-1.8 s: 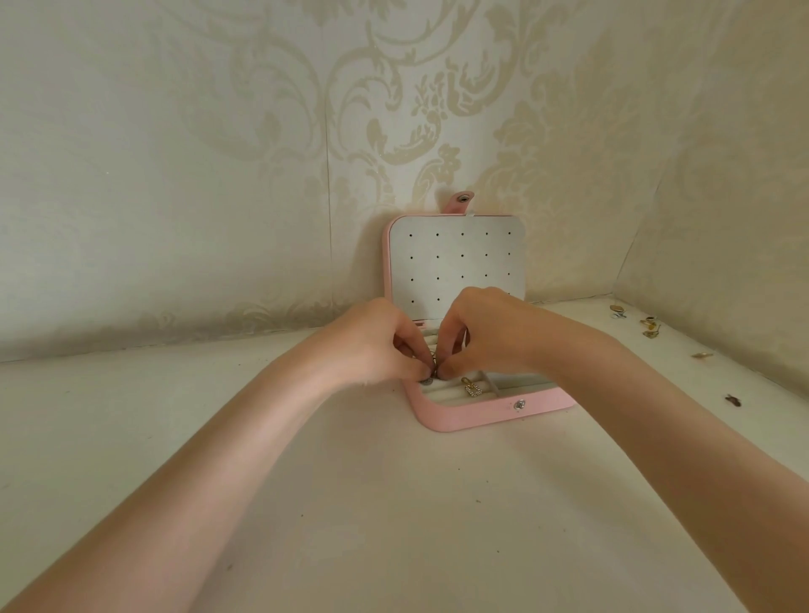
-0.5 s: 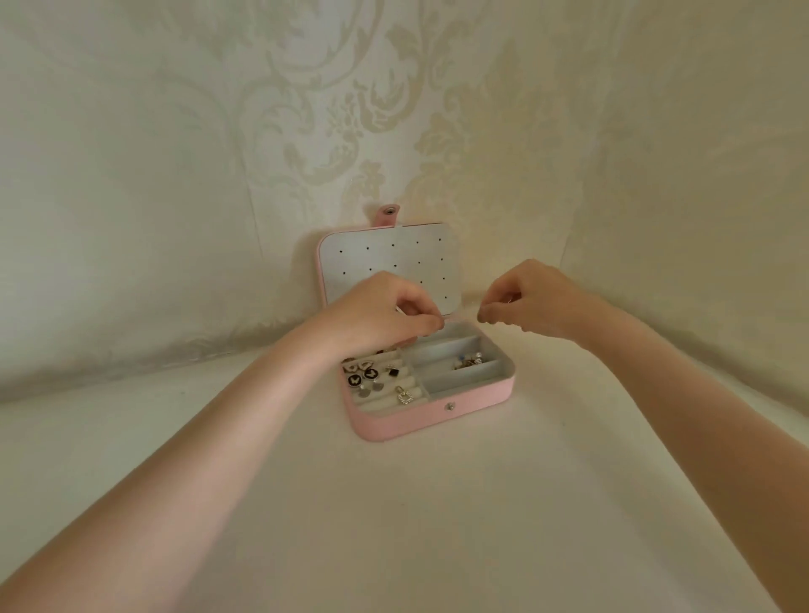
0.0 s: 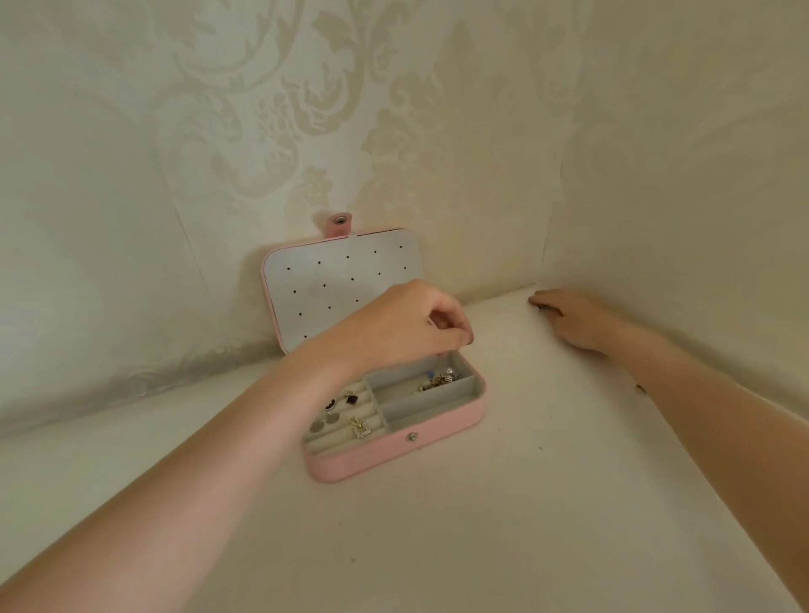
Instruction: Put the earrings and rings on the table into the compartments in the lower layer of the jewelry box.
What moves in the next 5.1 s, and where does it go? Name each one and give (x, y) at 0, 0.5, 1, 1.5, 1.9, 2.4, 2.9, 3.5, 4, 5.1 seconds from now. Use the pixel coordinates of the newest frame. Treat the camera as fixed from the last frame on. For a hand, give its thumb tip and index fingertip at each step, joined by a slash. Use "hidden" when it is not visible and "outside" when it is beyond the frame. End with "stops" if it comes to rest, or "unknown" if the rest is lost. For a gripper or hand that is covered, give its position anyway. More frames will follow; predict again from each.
large black square earring: (536, 301) (535, 341) (363, 358) (311, 352) (391, 302) (322, 381) (329, 405) (306, 448) (311, 443) hidden
silver earring with blue bead: hidden (538, 351) (362, 377) (319, 383) (388, 363) hidden hidden hidden hidden hidden
small black diamond-shaped earring: (571, 399) (571, 399) (571, 399) (571, 399) (571, 399) (571, 399) (571, 399) (571, 399) (571, 399) (554, 390)
thin ring with yellow bead: (580, 405) (580, 405) (580, 405) (580, 405) (580, 405) (580, 405) (580, 405) (580, 405) (580, 405) (561, 398)
left hand: (471, 336)/(477, 343) (461, 348)/(477, 359) (370, 382)/(376, 372) (331, 373)/(326, 366) (388, 358)/(408, 354) (336, 379)/(337, 377) (317, 408)/(309, 406) (308, 418)/(305, 411) (306, 418)/(303, 411) (479, 384)/(496, 385)
right hand: (550, 309)/(530, 300) (535, 337)/(523, 334) (377, 365)/(370, 351) (330, 356)/(327, 341) (397, 311)/(395, 298) (342, 375)/(330, 362) (337, 397)/(331, 396) (309, 437)/(306, 440) (308, 433)/(321, 436) (555, 391)/(550, 399)

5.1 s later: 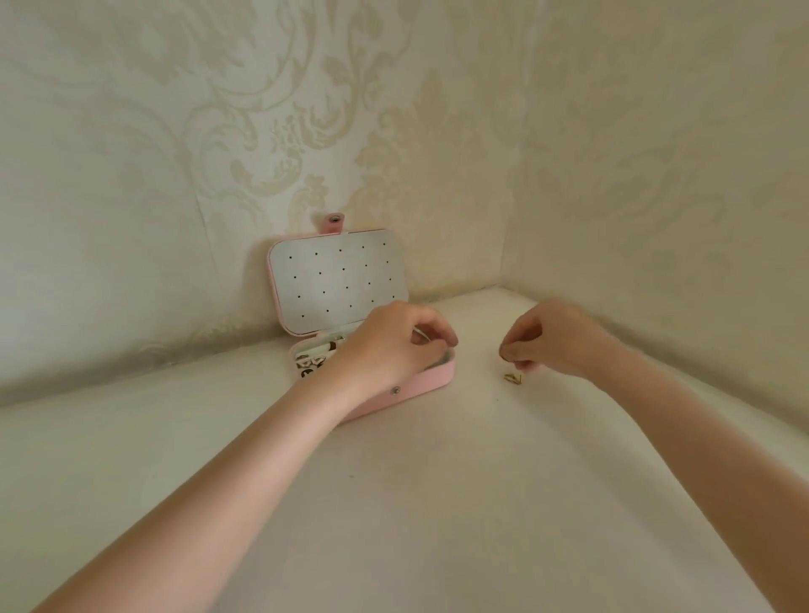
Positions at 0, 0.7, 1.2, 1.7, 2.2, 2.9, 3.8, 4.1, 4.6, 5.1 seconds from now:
small black diamond-shaped earring: (508, 355) (420, 323) (428, 317) (414, 329) (398, 320) (357, 349) (355, 365) stops
thin ring with yellow bead: (513, 361) (413, 324) (385, 312) (379, 312) (382, 324) (298, 321) (305, 323) (307, 324) (311, 308) (330, 341)
left hand: (449, 342)/(462, 343) (413, 326)/(413, 329) (387, 311)/(391, 309) (375, 309)/(382, 312) (380, 318)/(383, 321) (295, 318)/(300, 319) (304, 319)/(308, 321) (304, 320)/(310, 321) (302, 312)/(301, 313) (286, 343)/(309, 339)
right hand: (509, 355)/(505, 362) (424, 310)/(411, 321) (427, 315)/(416, 306) (424, 330)/(413, 327) (402, 320)/(391, 315) (360, 344)/(339, 339) (353, 358)/(338, 363) (359, 338)/(343, 345) (323, 307)/(316, 303) (336, 342)/(327, 339)

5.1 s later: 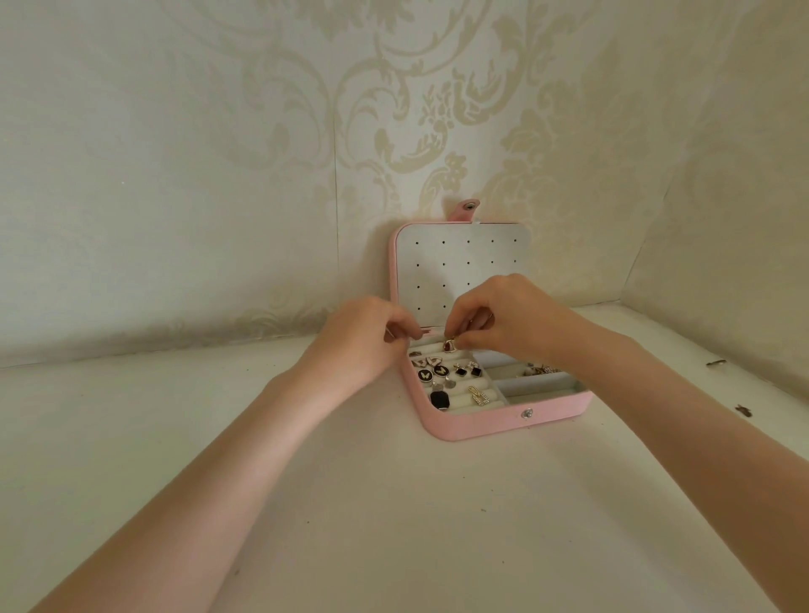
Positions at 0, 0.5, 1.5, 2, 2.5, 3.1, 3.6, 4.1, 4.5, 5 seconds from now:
thin ring with yellow bead: (449, 341) (429, 347) (451, 355) stops
gold openwork earring: (660, 424) (660, 424) (660, 424) (660, 424) (660, 424) (660, 424) (619, 443) (508, 362) (501, 348) (503, 385)
left hand: (401, 335)/(424, 334) (401, 337)/(425, 341) (403, 339)/(425, 346) (407, 326)/(429, 332) (559, 344)/(580, 353) (632, 398)/(646, 392) (630, 453)/(649, 445) (513, 371)/(530, 353) (504, 344)/(515, 333) (483, 369)/(494, 367)
right hand: (455, 343)/(445, 338) (434, 342)/(424, 338) (455, 357)/(447, 350) (507, 306)/(493, 312) (651, 406)/(643, 401) (656, 399)/(652, 402) (628, 443)/(633, 453) (520, 373)/(509, 357) (503, 348)/(499, 335) (499, 377)/(497, 379)

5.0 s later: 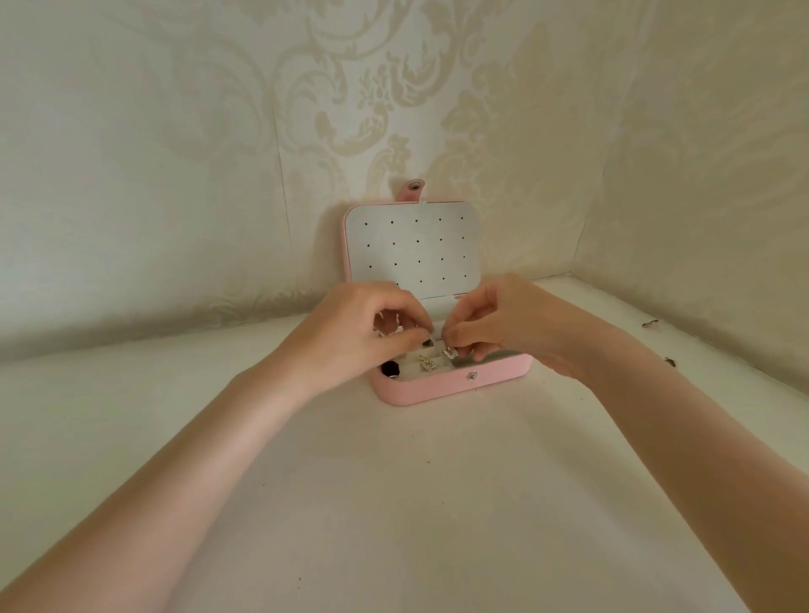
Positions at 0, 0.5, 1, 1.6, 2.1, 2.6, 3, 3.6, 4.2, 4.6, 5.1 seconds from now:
gold openwork earring: (450, 351) (441, 360) stops
small dark ring: (670, 361) (670, 361) (670, 361) (670, 361) (604, 341) (528, 318) (457, 296) (382, 306) (380, 321) stops
left hand: (427, 336)/(436, 334) (407, 355)/(439, 363) (407, 354)/(441, 366) (408, 354)/(441, 364) (448, 323)/(474, 335) (563, 338)/(584, 353) (413, 295)/(435, 300) (371, 307)/(379, 304) (366, 316)/(377, 313) stops
right hand: (444, 344)/(443, 346) (443, 348)/(440, 354) (446, 347)/(437, 353) (445, 350)/(431, 356) (501, 322)/(487, 327) (656, 354)/(633, 355) (458, 297)/(457, 291) (388, 322)/(381, 302) (382, 326)/(375, 321) stops

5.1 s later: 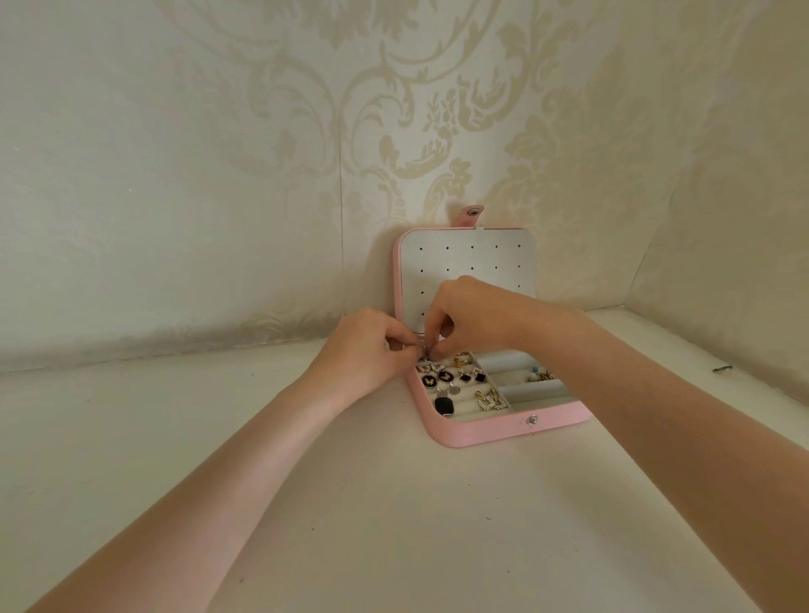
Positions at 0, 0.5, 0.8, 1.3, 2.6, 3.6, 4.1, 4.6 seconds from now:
large black square earring: (722, 368) (722, 368) (722, 368) (722, 368) (564, 320) (468, 349) (462, 398) (463, 407)
left hand: (414, 346)/(426, 345) (418, 348)/(427, 351) (413, 345)/(427, 347) (419, 355)/(440, 356) (581, 332)/(590, 332) (455, 353)/(456, 348) (453, 403)/(459, 399) (448, 403)/(451, 401)
right hand: (427, 354)/(421, 351) (436, 337)/(440, 342) (431, 354)/(432, 360) (428, 358)/(431, 349) (573, 326)/(574, 324) (468, 361)/(461, 350) (456, 409)/(447, 401) (454, 404)/(444, 398)

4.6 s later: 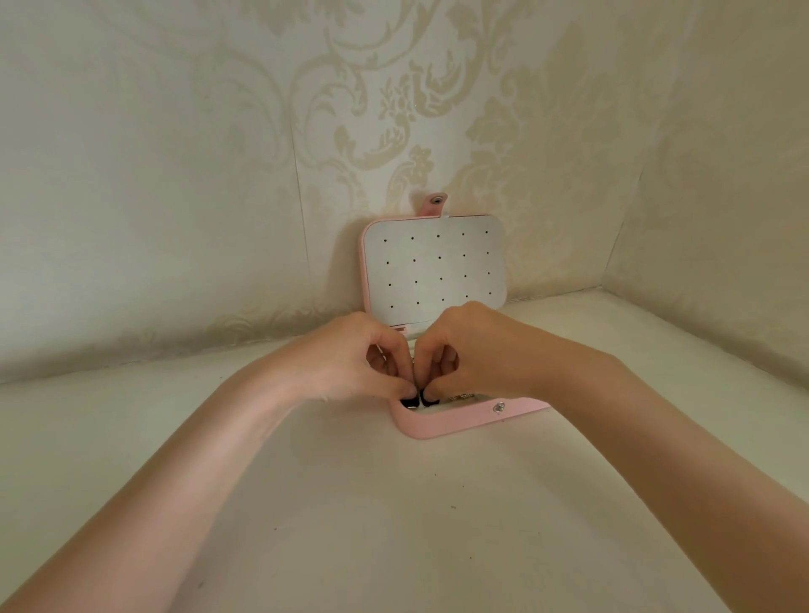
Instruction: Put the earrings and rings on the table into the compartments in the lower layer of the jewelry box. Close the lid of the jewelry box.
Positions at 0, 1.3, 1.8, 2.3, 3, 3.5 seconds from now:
pink jewelry box: (454, 335) (421, 349) (437, 389) (428, 387) (430, 383) (508, 355)
large black square earring: (429, 398) (374, 420) (374, 420) hidden hidden hidden
left hand: (415, 394)/(416, 393) (328, 287)/(332, 242) (374, 391)/(401, 339) (413, 426)/(437, 353) (402, 417)/(433, 349) (496, 382)/(496, 323)
right hand: (421, 395)/(411, 389) (467, 272)/(482, 215) (497, 365)/(491, 315) (444, 440)/(425, 337) (438, 432)/(425, 333) (529, 389)/(514, 317)

